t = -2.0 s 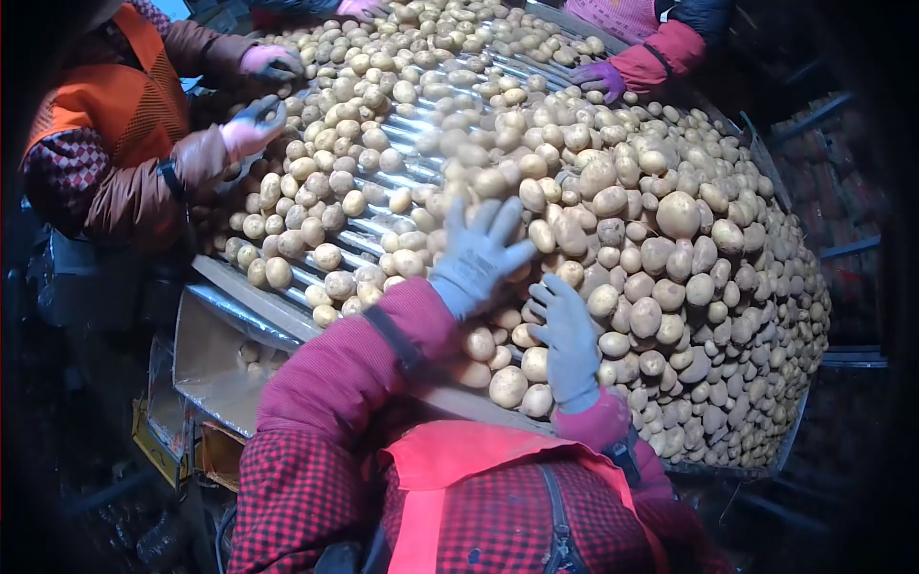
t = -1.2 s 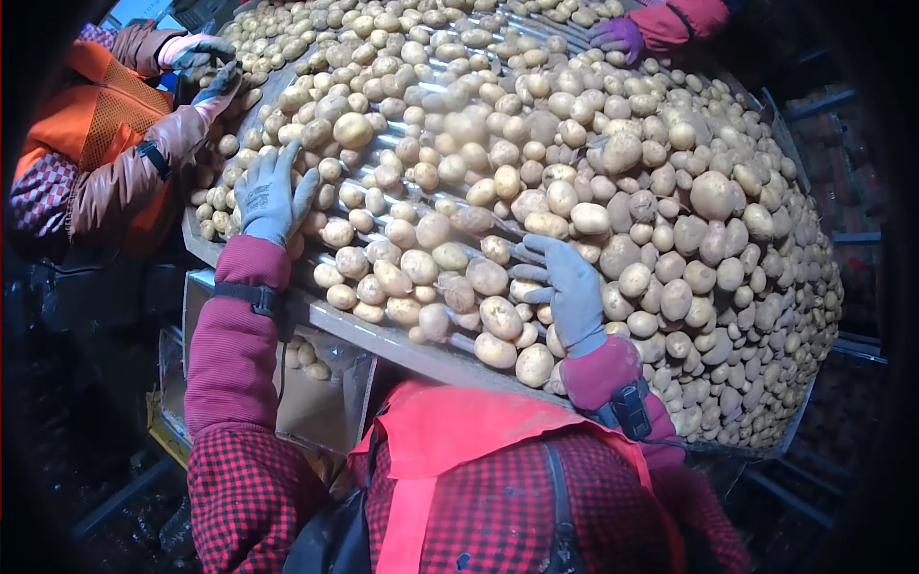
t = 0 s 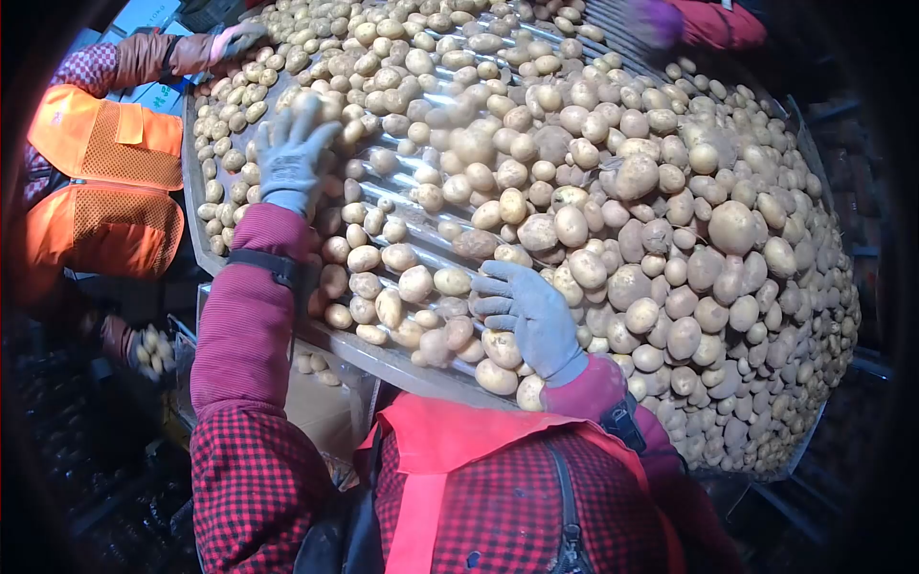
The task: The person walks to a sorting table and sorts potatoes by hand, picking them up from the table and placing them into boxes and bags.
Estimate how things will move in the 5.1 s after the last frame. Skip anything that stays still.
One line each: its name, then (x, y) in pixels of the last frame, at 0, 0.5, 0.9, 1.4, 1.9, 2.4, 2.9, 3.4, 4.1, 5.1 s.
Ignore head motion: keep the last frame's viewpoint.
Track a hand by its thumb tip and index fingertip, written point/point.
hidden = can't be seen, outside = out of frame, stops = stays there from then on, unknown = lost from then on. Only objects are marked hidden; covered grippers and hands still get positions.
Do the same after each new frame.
handful of small potatoes: hidden hidden hidden hidden (507, 317) (516, 303) (511, 313) (509, 318) (509, 314) (525, 305)
left hand: (322, 154)/(336, 126) (368, 223)/(355, 222) (372, 193)/(356, 185) (412, 228)/(413, 204) (396, 201)/(385, 190) (436, 300)/(447, 253) (392, 273)/(387, 251) (431, 328)/(427, 318) (443, 323)/(441, 305) (444, 112)/(449, 79)
right hand: (513, 276)/(486, 270) (510, 283)/(487, 267) (508, 284)/(487, 268) (509, 289)/(490, 260) (495, 316)/(488, 268) (529, 274)/(496, 258) (534, 276)/(487, 266) (528, 279)/(481, 269) (523, 284)/(488, 266) (508, 308)/(497, 265)

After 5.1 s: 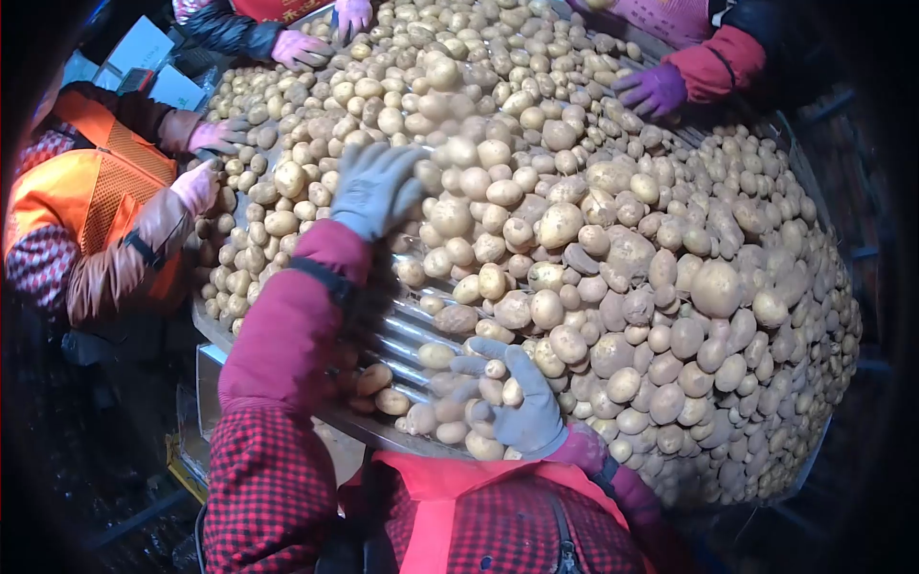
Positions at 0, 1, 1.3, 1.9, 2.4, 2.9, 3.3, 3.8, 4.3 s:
handful of small potatoes: (501, 386) (497, 374) (497, 386) (495, 377) (490, 384) stops
pair of large round potatoes: hidden hidden hidden hidden hidden (437, 74) (451, 73) (333, 224) (296, 498)
left hand: (420, 185)/(424, 149) (463, 345)/(480, 313) (566, 306)/(607, 272) (390, 166)/(389, 134) (497, 245)/(499, 217) (429, 92)/(431, 74) (443, 78)/(467, 56) (291, 199)/(340, 175) (271, 497)/(272, 461)
right hand: (484, 391)/(474, 347) (488, 381)/(485, 334) (513, 352)/(474, 352) (499, 348)/(467, 357) (483, 411)/(475, 353) (498, 372)/(460, 356) (483, 351)/(455, 358) (484, 387)/(465, 344) (504, 359)/(463, 339)

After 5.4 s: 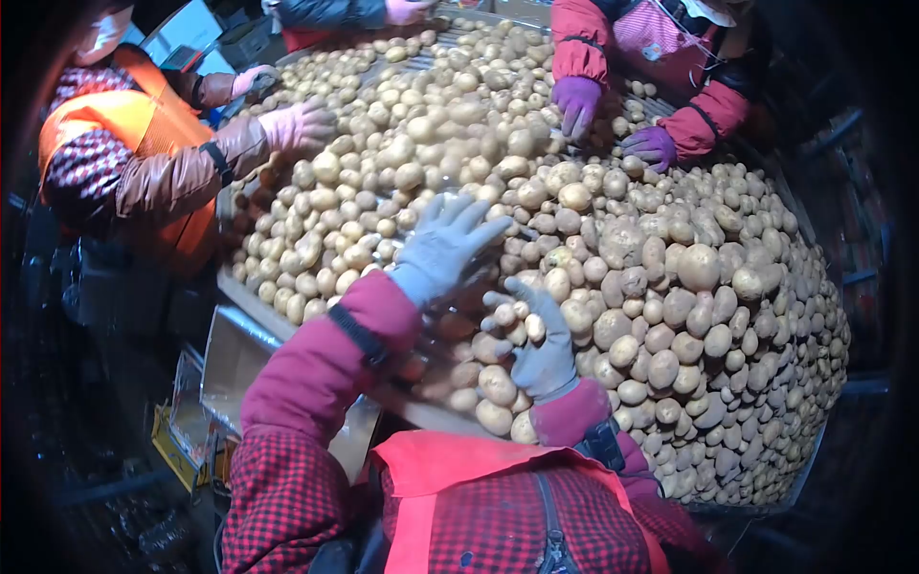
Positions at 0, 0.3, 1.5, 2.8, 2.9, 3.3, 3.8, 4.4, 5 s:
left hand: (484, 257)/(505, 219) (531, 216)/(558, 187) (444, 214)/(452, 191) (459, 207)/(460, 193) (460, 208)/(460, 194) (470, 257)/(472, 217) (417, 210)/(411, 194) (492, 274)/(494, 248) (423, 245)/(430, 235)
right hand: (545, 291)/(510, 284) (515, 318)/(508, 286) (514, 326)/(501, 290) (530, 301)/(515, 301) (535, 297)/(515, 300) (547, 299)/(502, 291) (540, 297)/(502, 294) (529, 310)/(504, 299) (547, 305)/(502, 299)

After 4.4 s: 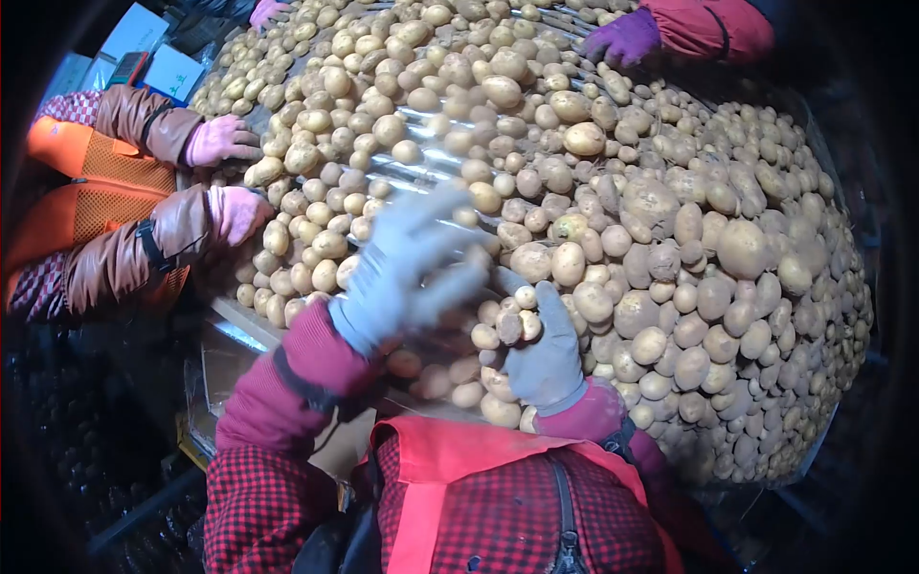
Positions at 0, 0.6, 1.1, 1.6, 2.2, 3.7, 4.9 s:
handful of small potatoes: (507, 321) (513, 328) (513, 327) (511, 323) (513, 314) (284, 482) hidden
left hand: (481, 275)/(481, 237) (400, 223)/(408, 209) (462, 246)/(466, 215) (489, 226)/(480, 198) (492, 225)/(476, 189) (279, 486)/(264, 481) (401, 352)/(392, 320)
right hand: (533, 306)/(502, 289) (556, 292)/(501, 287) (556, 286)/(497, 280) (553, 286)/(494, 283) (555, 286)/(502, 269) (300, 489)/(274, 464) (424, 398)/(396, 400)

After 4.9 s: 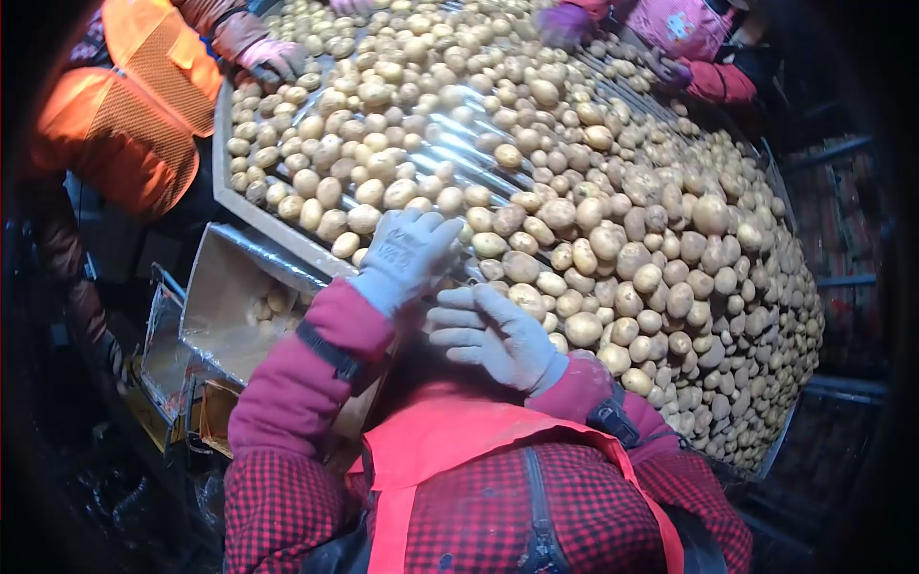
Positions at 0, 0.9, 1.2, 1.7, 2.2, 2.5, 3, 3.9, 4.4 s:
handful of small potatoes: hidden hidden hidden hidden hidden hidden (462, 325) (564, 286) (597, 297)
left hand: (451, 258)/(452, 224) (462, 246)/(459, 236) (468, 228)/(465, 202) (463, 254)/(457, 240) (456, 244)/(446, 235) (458, 240)/(453, 230) (312, 358)/(313, 342) (392, 322)/(384, 283) (453, 243)/(477, 210)
right hand: (483, 287)/(444, 299) (578, 263)/(542, 257) (585, 264)/(546, 256) (578, 262)/(540, 254) (590, 269)/(553, 258) (563, 276)/(528, 263) (462, 294)/(435, 306) (593, 257)/(558, 239) (622, 271)/(592, 255)

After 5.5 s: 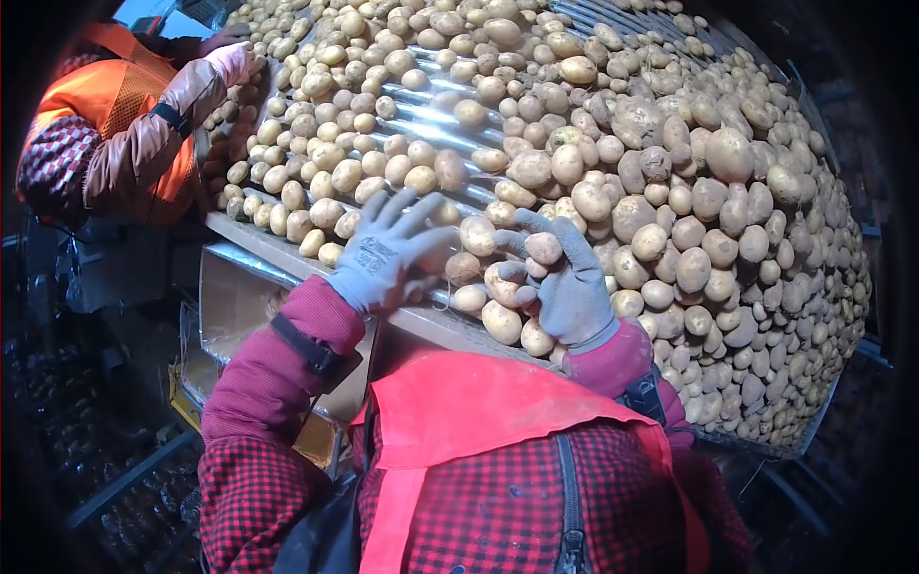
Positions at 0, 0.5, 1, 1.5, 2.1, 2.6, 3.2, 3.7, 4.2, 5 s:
handful of small potatoes: (541, 253) (538, 256) (533, 256) (563, 245) (557, 246) (561, 237) (562, 231) (566, 214) stops
left hand: (426, 275)/(455, 229) (362, 204)/(365, 171) (421, 259)/(413, 245) (558, 91)/(566, 49) (564, 37)/(569, 22) (411, 25)/(404, 8) (457, 21)/(458, 15) (454, 28)/(454, 26) (511, 52)/(516, 32) (466, 9)/(461, 0)
right hand: (564, 219)/(514, 216) (557, 227)/(513, 221) (554, 222)/(506, 216) (585, 201)/(533, 199) (556, 220)/(516, 221) (566, 210)/(520, 207) (567, 202)/(522, 191) (567, 187)/(517, 195) (594, 181)/(515, 202) (562, 187)/(523, 193)

